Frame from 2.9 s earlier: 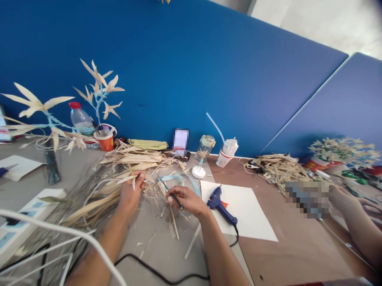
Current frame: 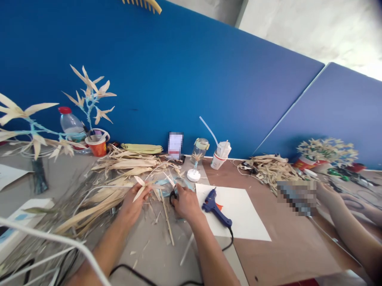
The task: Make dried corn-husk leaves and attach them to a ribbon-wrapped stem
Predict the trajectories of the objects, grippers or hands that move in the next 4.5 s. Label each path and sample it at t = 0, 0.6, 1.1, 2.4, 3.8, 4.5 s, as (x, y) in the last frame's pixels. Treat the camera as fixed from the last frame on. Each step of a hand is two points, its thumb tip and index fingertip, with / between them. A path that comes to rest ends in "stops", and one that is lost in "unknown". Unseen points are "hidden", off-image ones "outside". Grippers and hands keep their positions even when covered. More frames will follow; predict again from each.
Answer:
black-handled scissors: (174, 194) (183, 189) (185, 191) stops
small bunch of cut corn-husk leaves: (140, 188) (139, 187) (149, 186) (157, 191) (158, 193) (152, 190)
single cut corn-husk leaf: (171, 182) hidden hidden hidden hidden (165, 189)
left hand: (154, 186)/(150, 185) (152, 185)/(149, 184) (157, 187)/(155, 187) (163, 195)/(163, 203) (162, 197)/(162, 205) (161, 190)/(162, 190)
right hand: (174, 199)/(177, 185) (176, 195)/(179, 185) (165, 192)/(163, 186) (166, 190)/(166, 198) (161, 195)/(164, 195) (164, 192)/(165, 194)

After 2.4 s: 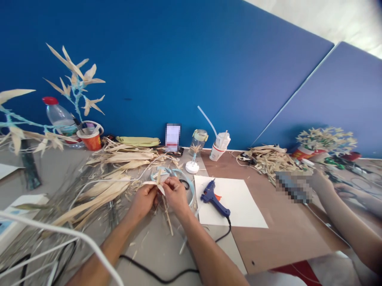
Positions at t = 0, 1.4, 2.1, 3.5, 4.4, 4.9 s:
small bunch of cut corn-husk leaves: (155, 184) (156, 186) (149, 183) (147, 190) (149, 184) (154, 181)
single cut corn-husk leaf: hidden hidden (162, 182) (162, 186) (177, 172) (168, 177)
left hand: (160, 188)/(161, 195) (160, 189)/(160, 197) (158, 183)/(159, 183) (160, 189)/(159, 191) (157, 186)/(157, 186) (158, 183)/(158, 192)
right hand: (163, 183)/(163, 191) (159, 188)/(161, 188) (161, 185)/(163, 187) (159, 188)/(162, 193) (172, 178)/(175, 180) (165, 182)/(168, 185)

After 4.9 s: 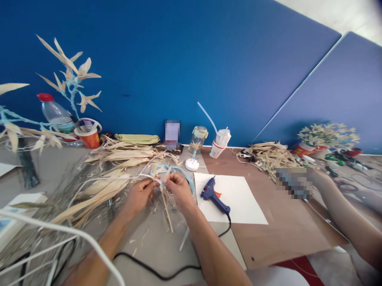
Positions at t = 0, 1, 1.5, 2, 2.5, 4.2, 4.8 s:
small bunch of cut corn-husk leaves: (153, 179) (157, 181) (158, 188) (160, 184) (160, 186) (157, 185) (154, 183)
left hand: (158, 181)/(157, 189) (159, 183)/(162, 182) (165, 191)/(163, 199) (164, 190)/(168, 184) unknown
right hand: (164, 180)/(167, 182) (168, 176)/(169, 182) (168, 178)/(168, 183) (169, 176)/(167, 182) (167, 177)/(166, 185) (162, 180)/(161, 185) (174, 173)/(174, 168)

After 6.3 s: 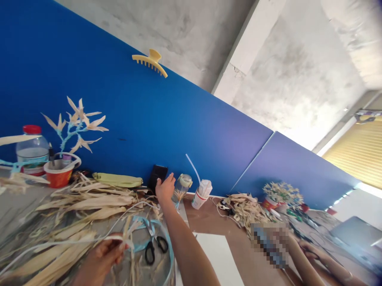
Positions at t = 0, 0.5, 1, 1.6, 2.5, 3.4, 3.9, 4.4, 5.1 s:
right hand: (160, 180)/(172, 172) (151, 178)/(169, 173) (150, 178)/(169, 175) (150, 181)/(171, 178) (150, 180)/(170, 176) (162, 182)/(164, 171) (161, 184)/(163, 171) (161, 185)/(161, 173) (159, 198)/(159, 190)

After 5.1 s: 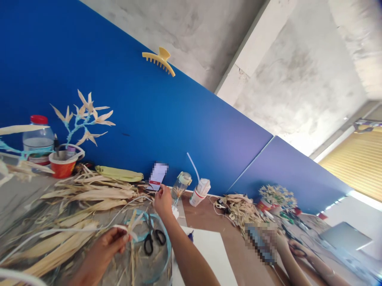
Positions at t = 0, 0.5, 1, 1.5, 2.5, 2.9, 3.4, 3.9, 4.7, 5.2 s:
blue hot glue gun: (191, 237) (191, 237) (191, 237) (191, 237) (187, 260) (189, 261) (212, 251) (180, 273) (174, 257) (173, 257)
single cut corn-husk leaf: hidden (175, 228) (159, 234) (155, 245) hidden hidden hidden hidden hidden hidden
white paper sheet: (204, 257) (204, 257) (204, 257) (204, 257) (204, 257) (204, 257) (184, 248) (189, 255) stops
left hand: (132, 234)/(129, 235) (131, 234)/(127, 233) (130, 233)/(125, 231) (128, 233)/(125, 231) (132, 239)/(130, 237) (128, 242)/(128, 238) (127, 240)/(124, 239) stops
right hand: (159, 193)/(159, 186) (172, 228)/(171, 225) (161, 236)/(164, 239) (150, 245)/(145, 244) (195, 266)/(194, 248) (195, 269)/(192, 252) (211, 245)/(206, 239) (179, 258)/(164, 249) (153, 270)/(147, 268) (151, 271)/(147, 272)

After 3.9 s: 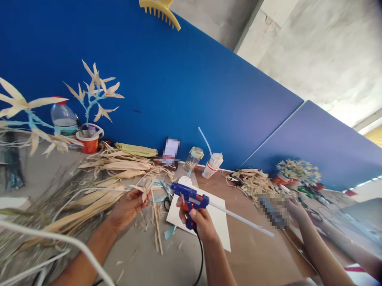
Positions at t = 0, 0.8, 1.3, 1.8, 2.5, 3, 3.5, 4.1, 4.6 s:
blue hot glue gun: (190, 199) (185, 200) (185, 201) (187, 202) (191, 201) (190, 201) (192, 202) (197, 209) (201, 218)
small bunch of cut corn-husk leaves: (144, 191) (148, 192) (148, 192) (147, 193) (147, 192) (147, 193) (147, 193) (149, 194) (152, 195)
right hand: (192, 210)/(179, 205) (172, 218)/(167, 218) (170, 219)/(167, 220) (169, 220)/(169, 221) (170, 222)/(172, 221) (170, 220)/(170, 221) (171, 220)/(172, 220) (193, 218)/(195, 212) (193, 206)/(189, 200)

